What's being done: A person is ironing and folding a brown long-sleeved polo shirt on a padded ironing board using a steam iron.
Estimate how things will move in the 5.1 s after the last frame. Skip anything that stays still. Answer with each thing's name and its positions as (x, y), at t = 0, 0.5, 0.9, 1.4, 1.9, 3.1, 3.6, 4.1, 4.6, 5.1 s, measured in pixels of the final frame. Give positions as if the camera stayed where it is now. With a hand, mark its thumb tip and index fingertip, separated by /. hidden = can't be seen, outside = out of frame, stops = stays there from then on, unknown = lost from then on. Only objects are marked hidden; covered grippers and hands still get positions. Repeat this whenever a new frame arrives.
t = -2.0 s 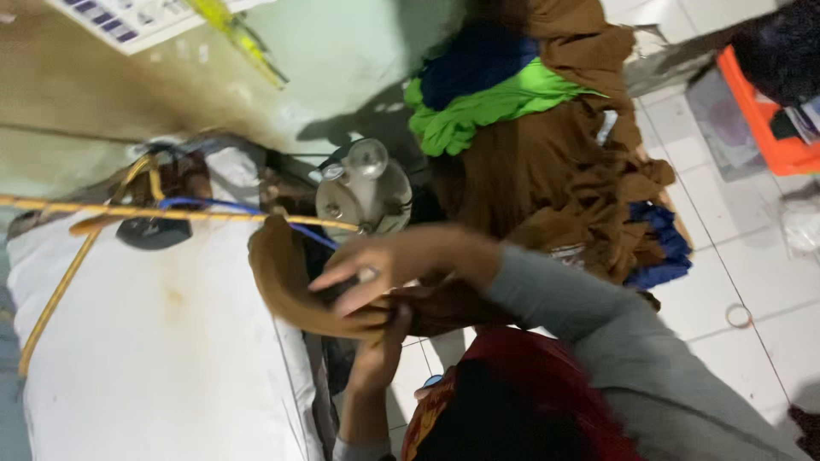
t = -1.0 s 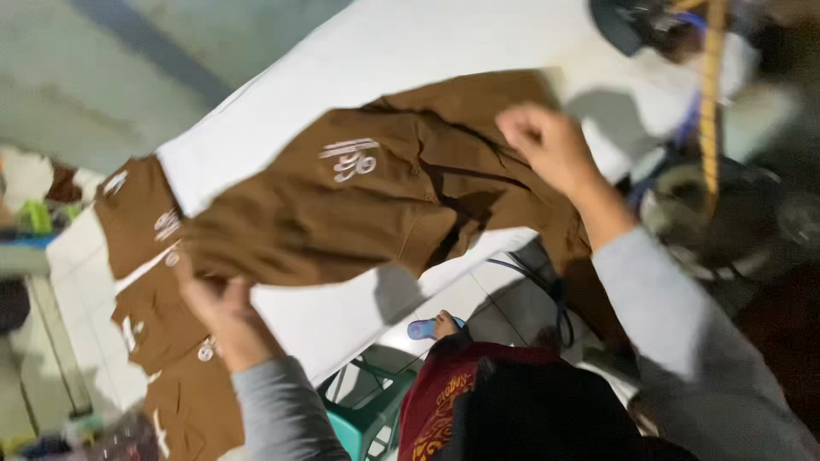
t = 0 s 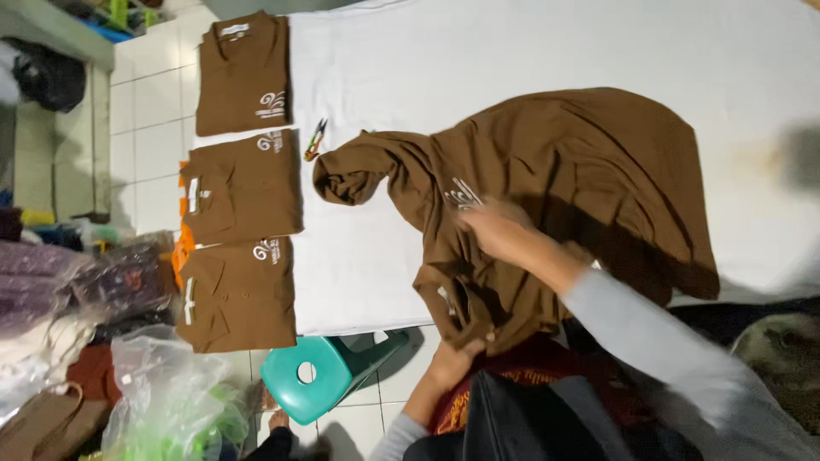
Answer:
brown long-sleeved polo shirt: (551, 199) (478, 301) (525, 241) (542, 228) (544, 220) (524, 215) (527, 211) (518, 216) (520, 236) (518, 239)
left hand: (486, 343)/(489, 326) (309, 444)/(307, 432) (421, 227)/(417, 218) (498, 180)/(502, 176) (536, 162)/(527, 171) (460, 179)/(454, 163) (429, 162)/(428, 156) (419, 229)/(405, 225) (400, 235)/(391, 237) (363, 204)/(362, 202)
right hand: (473, 241)/(461, 248) (525, 208)/(497, 207) (695, 169)/(701, 140) (525, 185)/(537, 184) (533, 214)/(544, 207) (520, 151)/(522, 133) (519, 138)/(520, 122) (504, 177)/(506, 163) (601, 151)/(605, 150) (612, 147)/(617, 143)

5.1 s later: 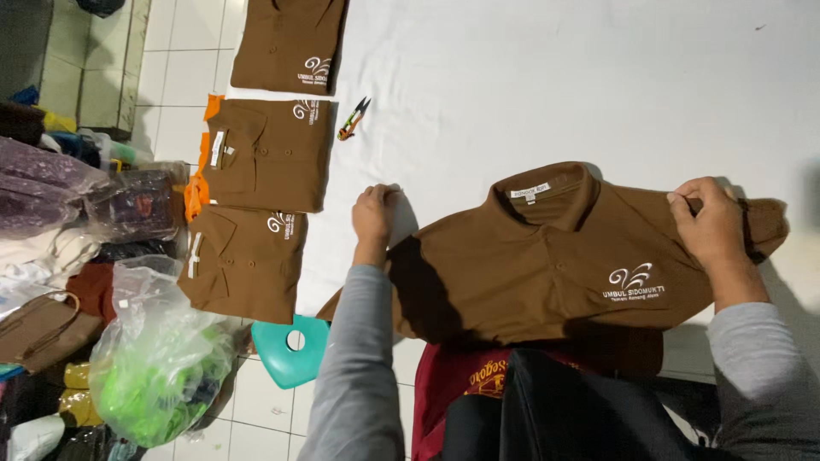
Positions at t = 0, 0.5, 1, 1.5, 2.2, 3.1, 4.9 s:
brown long-sleeved polo shirt: (545, 269) (558, 270) (555, 279) (541, 287) (537, 284) (544, 286) (777, 189)
left hand: (393, 198)/(392, 195) (400, 347)/(392, 346) (397, 368)/(392, 384) (368, 438)/(364, 428) (447, 265)/(448, 240) (422, 246)/(414, 239) unknown
right hand: (675, 202)/(683, 199) (484, 290)/(481, 290) (489, 288)/(482, 283) (443, 264)/(439, 268) (521, 426)/(533, 415) (698, 239)/(704, 227) unknown

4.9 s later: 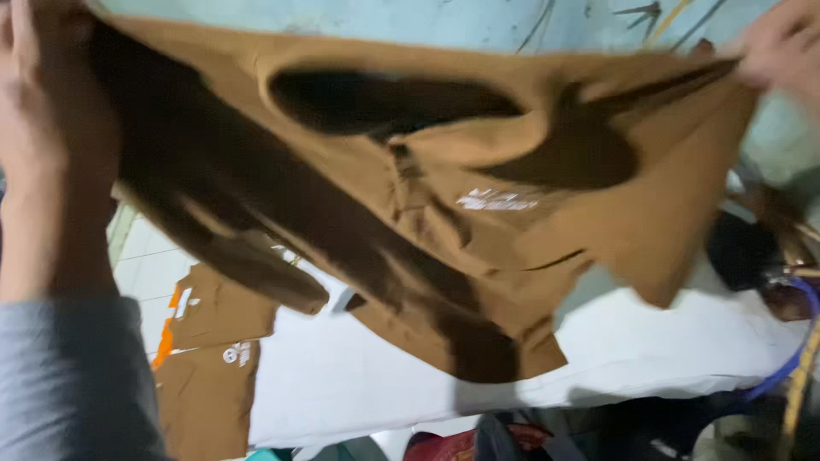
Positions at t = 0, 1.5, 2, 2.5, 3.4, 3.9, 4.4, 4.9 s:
brown long-sleeved polo shirt: (423, 192) hidden hidden (571, 119) (472, 256) (460, 264) stops

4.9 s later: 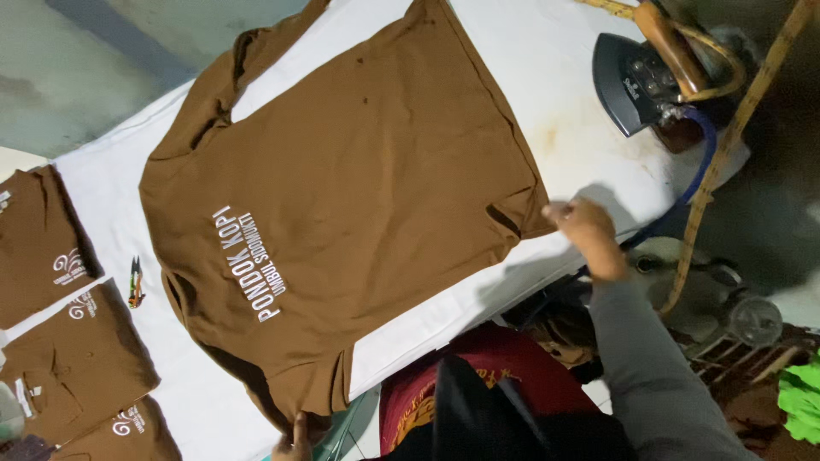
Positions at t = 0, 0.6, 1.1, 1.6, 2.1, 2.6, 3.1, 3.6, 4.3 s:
brown long-sleeved polo shirt: (346, 205) (358, 225) (369, 209) (348, 216) (325, 203) (320, 205) (338, 209) (342, 205) (353, 193)
left hand: (301, 419)/(308, 438) (317, 428)/(317, 427) (315, 455)/outside (167, 325)/(179, 314) (164, 290)/(181, 295) (189, 350)/(176, 335) (169, 290)/(190, 300) (173, 287)/(177, 293) (179, 230)/(162, 228)
right hand: (543, 213)/(565, 222) (509, 246)/(533, 220) (589, 216)/(603, 225) (421, 211)/(418, 191) (422, 203)/(417, 186) (419, 201)/(416, 185) (421, 199)/(417, 185) (420, 199)/(415, 182) (446, 39)/(444, 35)

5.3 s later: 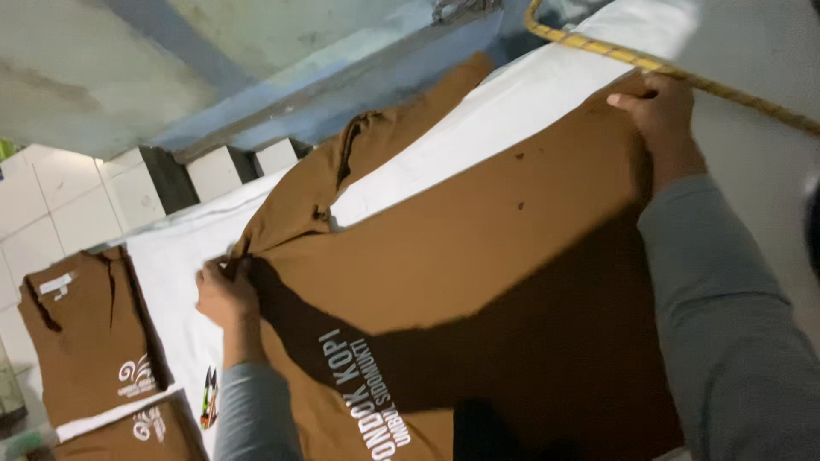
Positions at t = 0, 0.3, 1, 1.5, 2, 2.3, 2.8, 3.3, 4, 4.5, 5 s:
brown long-sleeved polo shirt: (474, 314) (469, 315) (479, 320) (473, 338) (474, 343) (473, 339) (504, 358) (483, 340) (485, 327) (489, 334) (496, 346)
left hand: (246, 268)/(229, 268) (402, 296)/(390, 277) (406, 418)/(360, 391) outside outside outside outside outside outside outside outside
right hand: (604, 101)/(639, 109) (557, 194)/(557, 172) (586, 360)/(563, 314) (701, 358)/(732, 344) (741, 439)/(732, 410) (749, 420)/(767, 408) (713, 370)/(738, 321) (680, 369)/(705, 325) (404, 393)/(400, 391) (663, 458)/(652, 435) (747, 428)/(769, 426)

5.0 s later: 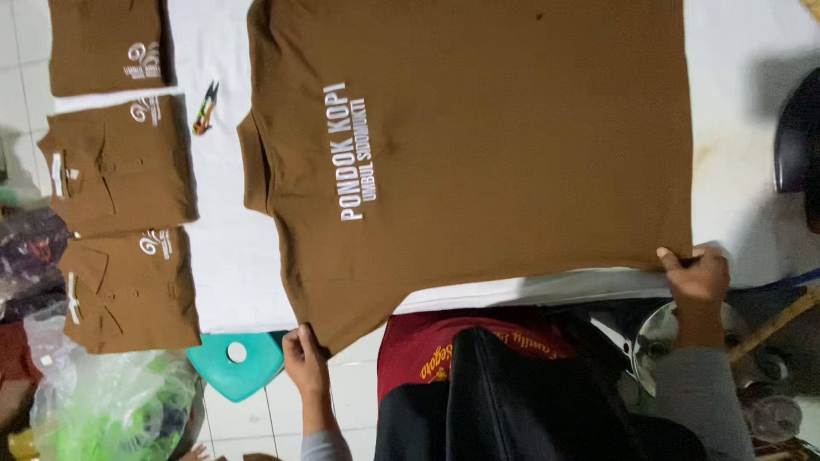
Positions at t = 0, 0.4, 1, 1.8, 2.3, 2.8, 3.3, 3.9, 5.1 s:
brown long-sleeved polo shirt: (480, 147) (480, 131) (477, 130) (477, 130) (477, 130) (462, 104) (427, 81) (434, 114) (411, 126)
steam iron with wooden handle: (799, 141) (799, 141) (799, 141) (700, 121) (604, 3) (571, 0) (313, 64) (456, 85) (295, 122)
left hand: (303, 335)/(309, 344) (330, 307)/(306, 299) (428, 256)/(410, 216) (431, 161)/(410, 119) (377, 59)/(352, 20) (279, 32)/(237, 25) (227, 57)/(220, 63) (241, 139)/(244, 152) (263, 213)/(253, 203)
right hand: (667, 254)/(684, 261) (662, 237)/(688, 219) outside (737, 106)/(747, 80) outside outside (288, 40)/(286, 36) (453, 60)/(455, 59) (262, 102)/(264, 105)

